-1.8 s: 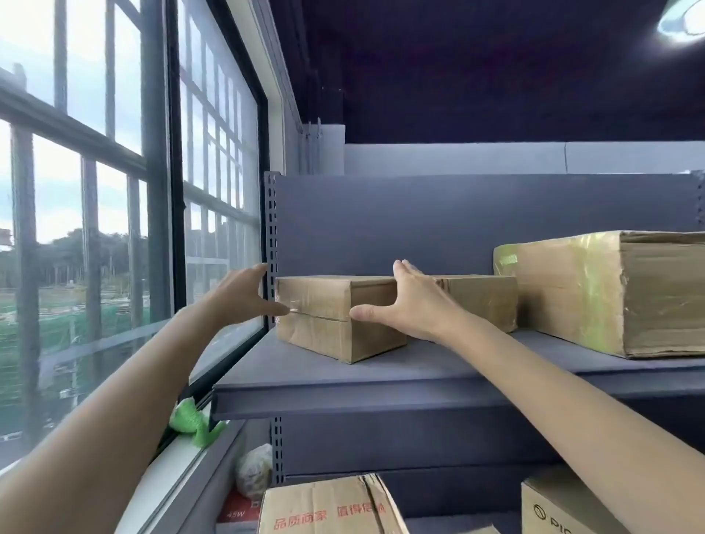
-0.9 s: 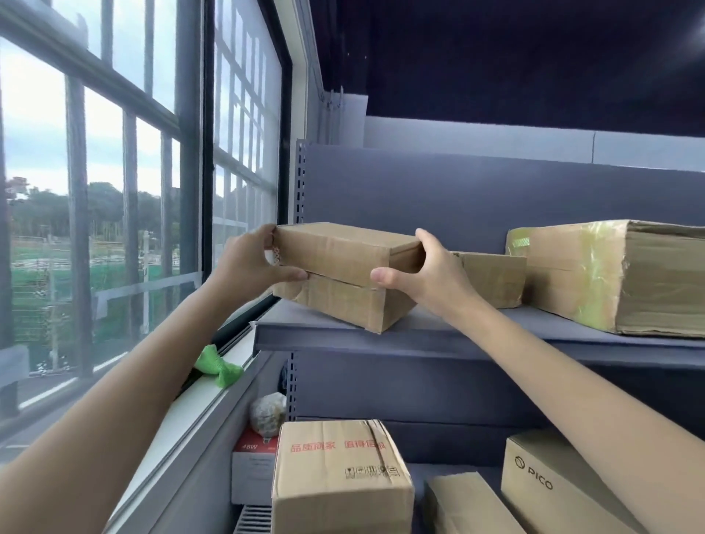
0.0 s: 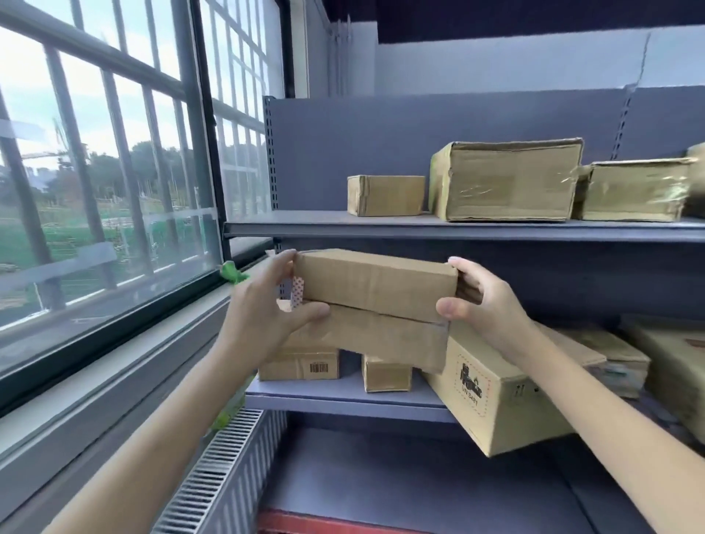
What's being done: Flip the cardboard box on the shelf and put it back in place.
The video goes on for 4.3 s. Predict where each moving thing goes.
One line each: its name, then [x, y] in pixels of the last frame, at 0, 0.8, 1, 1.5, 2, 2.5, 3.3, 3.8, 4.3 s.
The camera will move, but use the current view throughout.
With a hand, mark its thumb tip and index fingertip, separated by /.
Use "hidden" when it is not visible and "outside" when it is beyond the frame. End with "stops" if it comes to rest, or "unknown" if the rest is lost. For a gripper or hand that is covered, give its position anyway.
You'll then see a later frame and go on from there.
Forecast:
small cardboard box with white and yellow label: [372, 308] [374, 432] [376, 432] [380, 406] [370, 435] [372, 417] [360, 462] [381, 477] [357, 452]
left hand: [330, 308]/[299, 247] [317, 423]/[325, 363] [317, 411]/[329, 387] [346, 435]/[352, 416] [337, 425]/[348, 397] [339, 420]/[334, 382] [370, 508]/[319, 375] outside/[341, 387] [334, 411]/[332, 379]
right hand: [435, 306]/[440, 256] [461, 415]/[426, 370] [430, 439]/[425, 382] [426, 439]/[434, 396] [398, 489]/[403, 404] [379, 470]/[429, 388] [367, 427]/[370, 414] [375, 469]/[382, 411] [339, 484]/[379, 404]

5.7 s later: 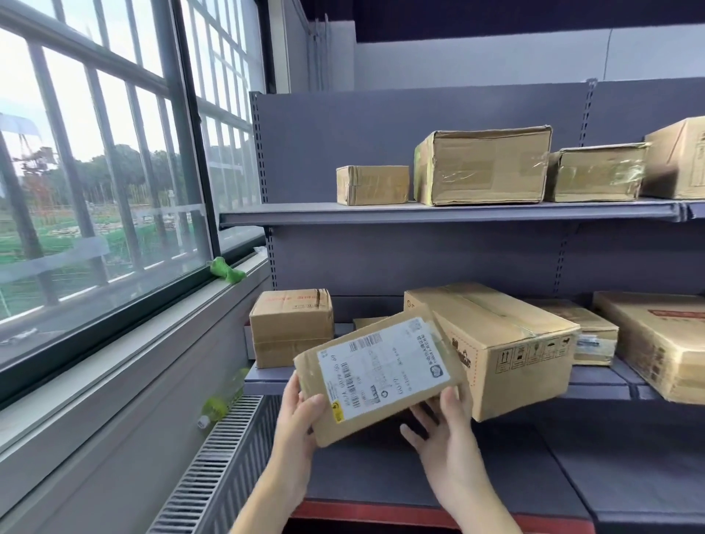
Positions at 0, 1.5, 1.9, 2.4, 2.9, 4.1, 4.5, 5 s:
small cardboard box with white and yellow label: [380, 374] [372, 403] [392, 380] [325, 228] [302, 173] [292, 187] [277, 187] [277, 187]
left hand: [334, 403]/[331, 364] [362, 441]/[356, 387] [351, 372]/[313, 326] [277, 240]/[257, 144] [285, 190]/[252, 139] [271, 186]/[254, 156] [308, 179]/[310, 157] [358, 181]/[353, 160]
right hand: [444, 412]/[443, 355] [382, 468]/[381, 406] [416, 430]/[408, 370] [356, 226]/[330, 196] [322, 159]/[307, 148] [309, 164]/[305, 147] [371, 161]/[374, 154] [386, 179]/[402, 160]

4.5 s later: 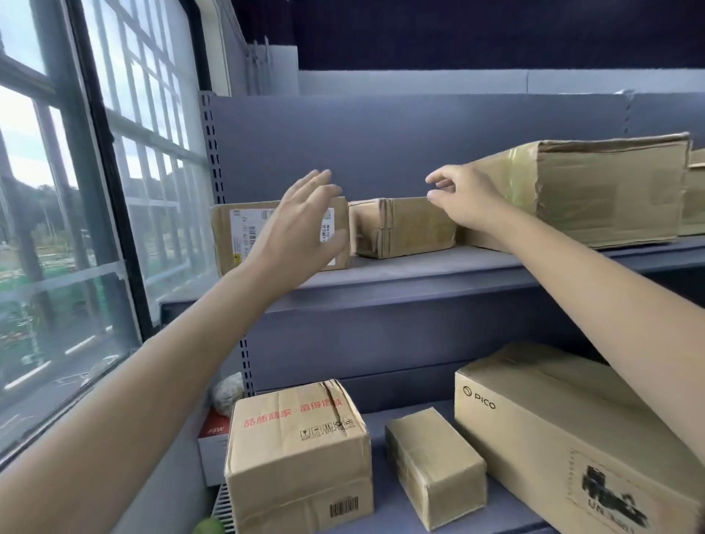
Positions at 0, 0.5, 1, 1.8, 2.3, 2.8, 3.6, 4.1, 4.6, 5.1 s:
small cardboard box marked AEBE: [402, 227] [419, 226] [413, 225] [451, 220] [455, 229] [450, 232] [460, 272] [477, 247] [452, 238] [448, 230]
left hand: [338, 226]/[336, 187] [403, 222]/[387, 190] [396, 223]/[389, 204] [400, 211]/[378, 204] [425, 236]/[390, 200] [409, 228]/[401, 208] [410, 272]/[401, 224] [441, 209]/[407, 166] [440, 216]/[410, 162] [431, 249]/[384, 165]
right hand: [427, 192]/[423, 180] [436, 216]/[451, 189] [427, 216]/[440, 193] [498, 234]/[529, 195] [510, 221]/[530, 183] [521, 258]/[535, 201] [612, 296]/[530, 215] [578, 299]/[518, 247] [494, 319]/[486, 248] [507, 200]/[491, 169]

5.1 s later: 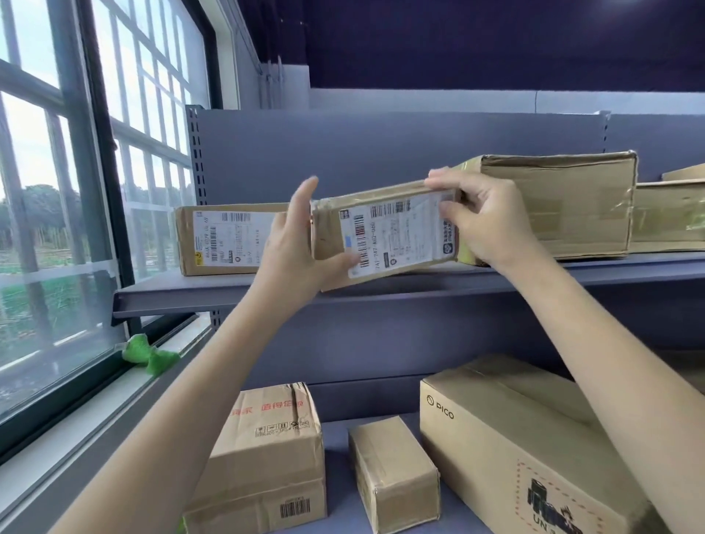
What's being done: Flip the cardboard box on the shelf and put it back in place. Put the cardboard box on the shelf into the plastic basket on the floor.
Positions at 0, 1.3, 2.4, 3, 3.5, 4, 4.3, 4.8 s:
small cardboard box marked AEBE: [386, 235] [377, 237] [370, 236] stops
large cardboard box with green tape: [551, 207] [551, 207] [551, 207] [551, 207] [549, 209] [648, 211] [665, 215] [679, 213]
left hand: [359, 250]/[317, 171] [346, 243]/[346, 203] [440, 242]/[435, 209] [524, 230]/[500, 189] [520, 223]/[476, 217] [595, 214]/[535, 209] [652, 167]/[562, 185] [601, 186]/[609, 209]
right hand: [439, 208]/[421, 178] [428, 224]/[409, 221] [548, 254]/[540, 215] [660, 236]/[655, 200] [607, 213]/[603, 212] outside outside outside

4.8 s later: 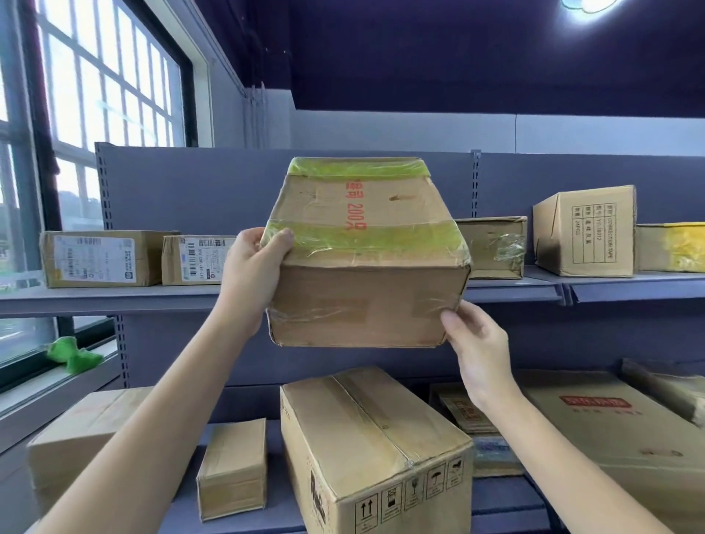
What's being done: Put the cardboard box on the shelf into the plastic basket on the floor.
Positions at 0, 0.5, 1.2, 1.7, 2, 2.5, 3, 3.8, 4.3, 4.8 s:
large cardboard box with green tape: [366, 253] [365, 251] [402, 130] [375, 145] [342, 161] [319, 187] [323, 237] [398, 276] outside outside
left hand: [287, 232]/[285, 250] [322, 231]/[321, 191] [358, 238]/[349, 196] [332, 258]/[331, 235] [365, 227]/[279, 191] [297, 211]/[253, 202] [244, 253]/[263, 233] [322, 287]/[321, 236] [678, 414]/[655, 341] outside
right hand: [436, 312]/[439, 297] [440, 302]/[411, 301] [441, 254]/[452, 233] [405, 274]/[438, 239] [371, 302]/[428, 249] [323, 323]/[355, 268] [411, 247]/[450, 219] [467, 324]/[482, 301] outside outside

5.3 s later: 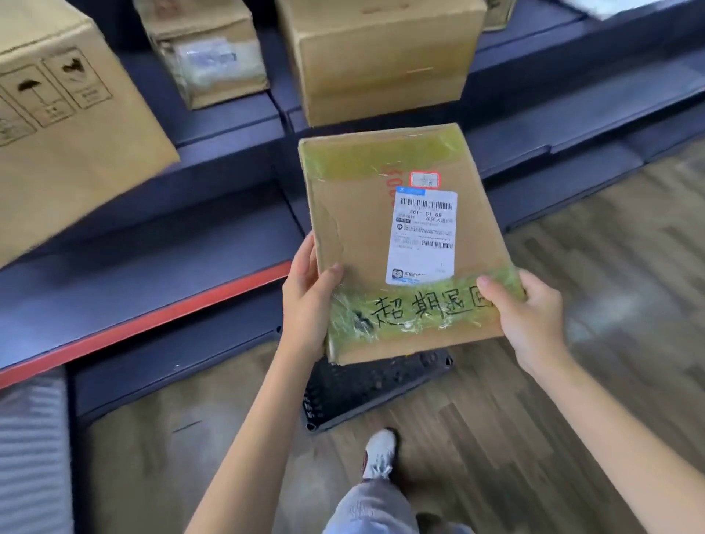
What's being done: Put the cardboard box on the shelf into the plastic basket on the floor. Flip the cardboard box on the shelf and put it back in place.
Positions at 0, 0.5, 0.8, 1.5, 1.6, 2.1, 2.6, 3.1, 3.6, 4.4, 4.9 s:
large cardboard box with green tape: [405, 244] [378, 307] [367, 324] [340, 345] [336, 349] [331, 358] [331, 366] [332, 368] [334, 355] hidden hidden
left hand: [338, 270]/[329, 228] [336, 344]/[321, 309] [339, 358]/[317, 334] [322, 364]/[302, 354] [323, 366]/[303, 358] [324, 374]/[308, 366] [337, 384]/[323, 368] [338, 387]/[321, 374] [334, 352]/[320, 350] [266, 178]/[235, 150] unknown
right hand: [476, 279]/[481, 277] [428, 326]/[434, 327] [411, 339]/[414, 340] [376, 356]/[374, 357] [372, 359]/[371, 362] [366, 369]/[361, 367] [365, 380]/[362, 371] [365, 381]/[364, 376] [356, 352]/[352, 332] [362, 131]/[341, 64] unknown

